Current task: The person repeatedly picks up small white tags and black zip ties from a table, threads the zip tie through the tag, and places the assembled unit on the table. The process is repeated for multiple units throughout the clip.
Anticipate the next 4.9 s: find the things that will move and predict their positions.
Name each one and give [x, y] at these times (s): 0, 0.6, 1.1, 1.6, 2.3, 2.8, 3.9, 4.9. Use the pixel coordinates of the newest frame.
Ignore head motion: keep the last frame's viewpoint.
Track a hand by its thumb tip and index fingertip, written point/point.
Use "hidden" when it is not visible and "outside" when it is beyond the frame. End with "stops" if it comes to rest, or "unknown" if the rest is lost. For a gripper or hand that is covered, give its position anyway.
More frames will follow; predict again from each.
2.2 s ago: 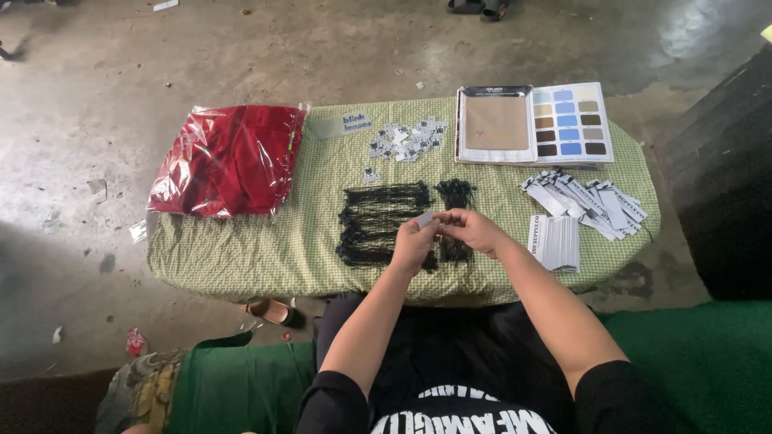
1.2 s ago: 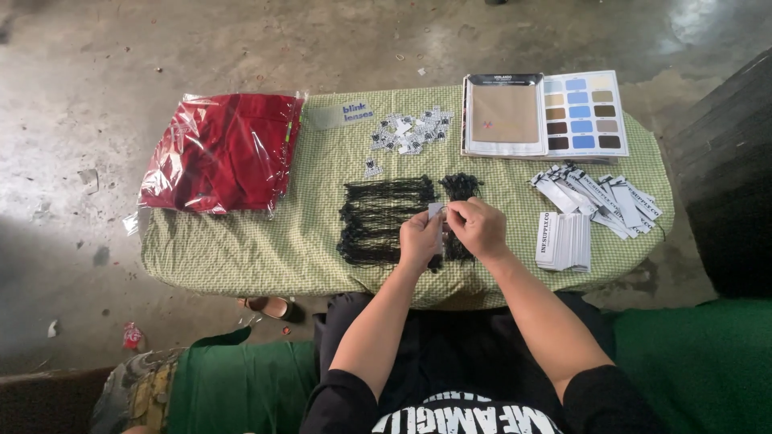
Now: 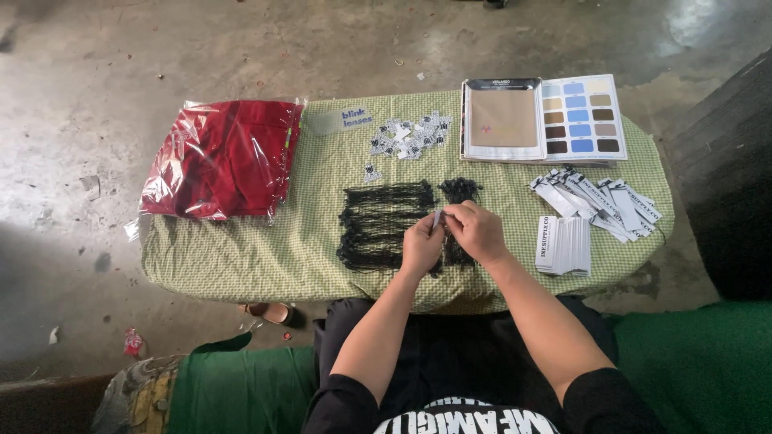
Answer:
white printed hang tag: [435, 223] [429, 246] [432, 244] [435, 251] [441, 237] [434, 232] [435, 234] [442, 231]
right hand: [448, 215]/[447, 215] [448, 224]/[446, 225] [447, 221]/[446, 222] [442, 226]/[441, 219] [463, 200]/[458, 203] [454, 215]/[454, 210] [451, 217]/[449, 219] [447, 219]/[445, 220]

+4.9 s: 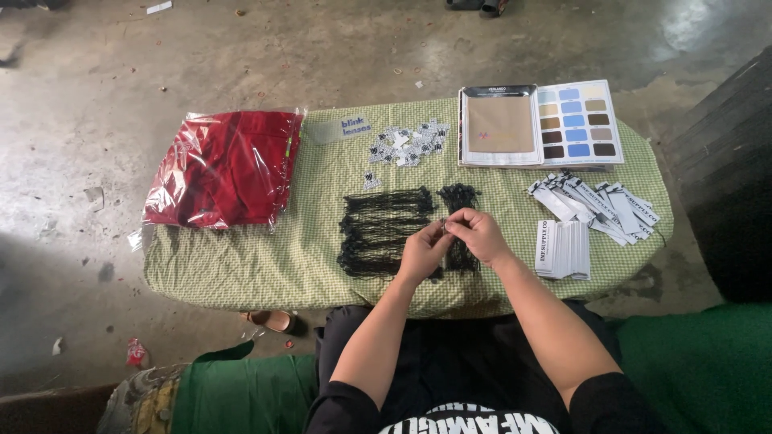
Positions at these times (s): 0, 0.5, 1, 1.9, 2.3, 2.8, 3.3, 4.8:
left hand: [450, 238]/[443, 228] [435, 227]/[444, 225] [435, 226]/[440, 224] [436, 229]/[439, 222] [439, 228]/[441, 220] [446, 241]/[433, 216] [440, 231]/[449, 223] [440, 233]/[436, 212]

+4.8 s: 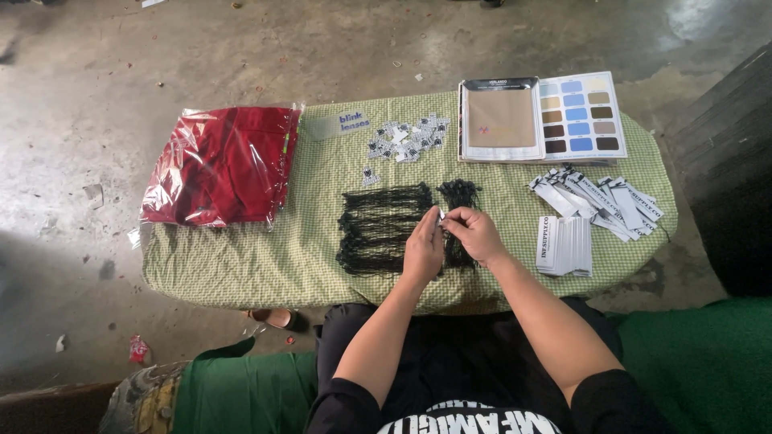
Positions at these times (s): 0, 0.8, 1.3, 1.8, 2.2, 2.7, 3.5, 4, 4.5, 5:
white printed hang tag: [440, 223] [436, 237] [439, 239] hidden hidden hidden [436, 252] [435, 251] [436, 241] [437, 247]
left hand: [440, 229]/[436, 208] [435, 225]/[439, 216] [434, 221]/[442, 225] [441, 227]/[441, 226] [440, 231]/[441, 228] [434, 230]/[443, 223] [433, 223]/[441, 229] [431, 223]/[437, 231] [430, 222]/[431, 218] [435, 223]/[438, 222]

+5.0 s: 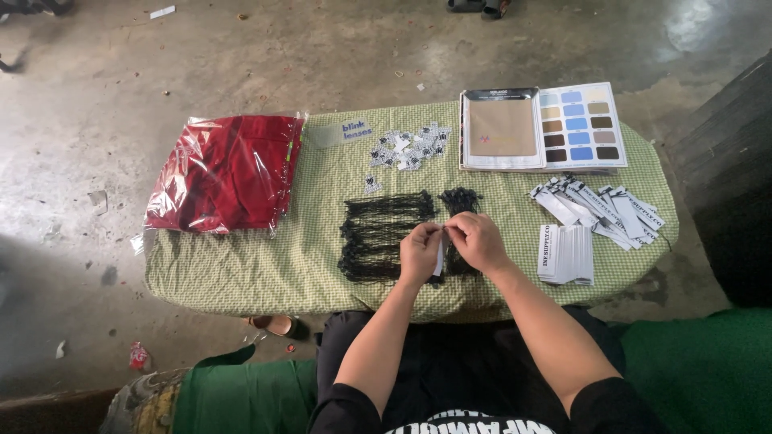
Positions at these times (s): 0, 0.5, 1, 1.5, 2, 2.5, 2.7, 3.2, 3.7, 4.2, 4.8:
white printed hang tag: [439, 256] [422, 235] [466, 206] [592, 194] [580, 198] [587, 204] stops
white printed hang tag: [548, 250] [548, 250] [548, 250] [548, 250] [548, 250] [550, 254] [549, 254] [438, 221] [410, 235] [416, 237] [456, 260]
left hand: [437, 232]/[440, 231] [410, 222]/[411, 218] [413, 222]/[411, 213] [409, 221]/[411, 217] [413, 220]/[414, 216] [415, 218]/[416, 212] [418, 218]/[420, 213] [426, 211]/[436, 209] [411, 217]/[414, 209] [420, 218]/[425, 213] [462, 238]/[463, 239]
right hand: [446, 226]/[447, 229] [437, 239]/[436, 234] [482, 216]/[479, 213] [613, 202]/[603, 200] [574, 208]/[582, 206] [547, 234]/[555, 223] [551, 226]/[556, 220] [453, 241]/[456, 243] [499, 207]/[491, 194] [489, 203]/[489, 205] [470, 242]/[468, 243]

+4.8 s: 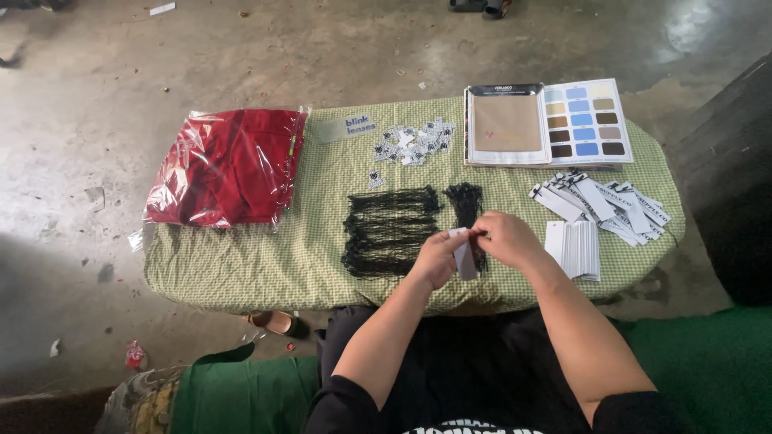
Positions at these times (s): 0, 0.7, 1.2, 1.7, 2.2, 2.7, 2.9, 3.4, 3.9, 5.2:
white printed hang tag: [463, 253] [433, 229] [456, 245] [444, 241] [443, 243] [444, 245] [452, 246] [452, 237] [451, 239] [448, 250]
left hand: [468, 232]/[469, 234] [430, 208]/[437, 205] [460, 226]/[464, 228] [445, 218]/[453, 221] [440, 216]/[449, 221] [436, 217]/[447, 219] [445, 215]/[453, 216] [445, 221]/[451, 209] [443, 222]/[450, 216] [454, 223]/[459, 219]
right hand: [477, 236]/[474, 238] [505, 255]/[507, 256] [456, 228]/[449, 220] [447, 233]/[448, 222] [454, 223]/[454, 219] [450, 220]/[454, 228] [454, 218]/[457, 224] [458, 219]/[458, 222] [459, 222]/[461, 222] [451, 217]/[449, 217]

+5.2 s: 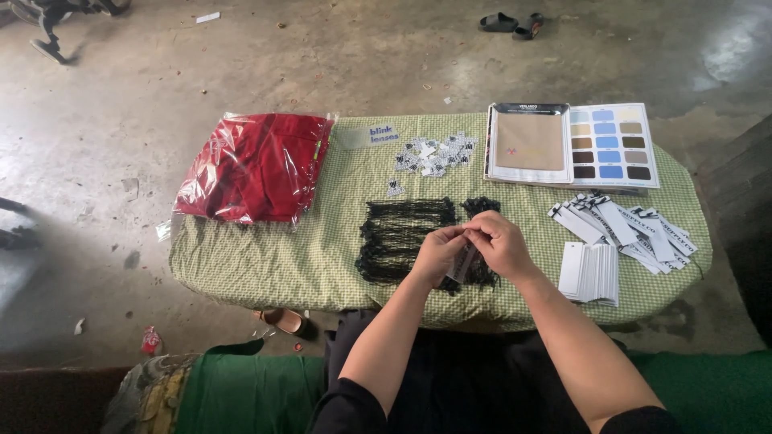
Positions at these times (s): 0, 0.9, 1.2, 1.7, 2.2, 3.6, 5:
white printed hang tag: [461, 260] [456, 255] [451, 251] [459, 242] [451, 247] [460, 241] [463, 235]
left hand: [469, 234]/[474, 231] [459, 228]/[463, 228] [451, 224]/[455, 224] [457, 230]/[459, 221] [449, 225]/[452, 216] [455, 228]/[457, 221] [458, 227]/[463, 225]

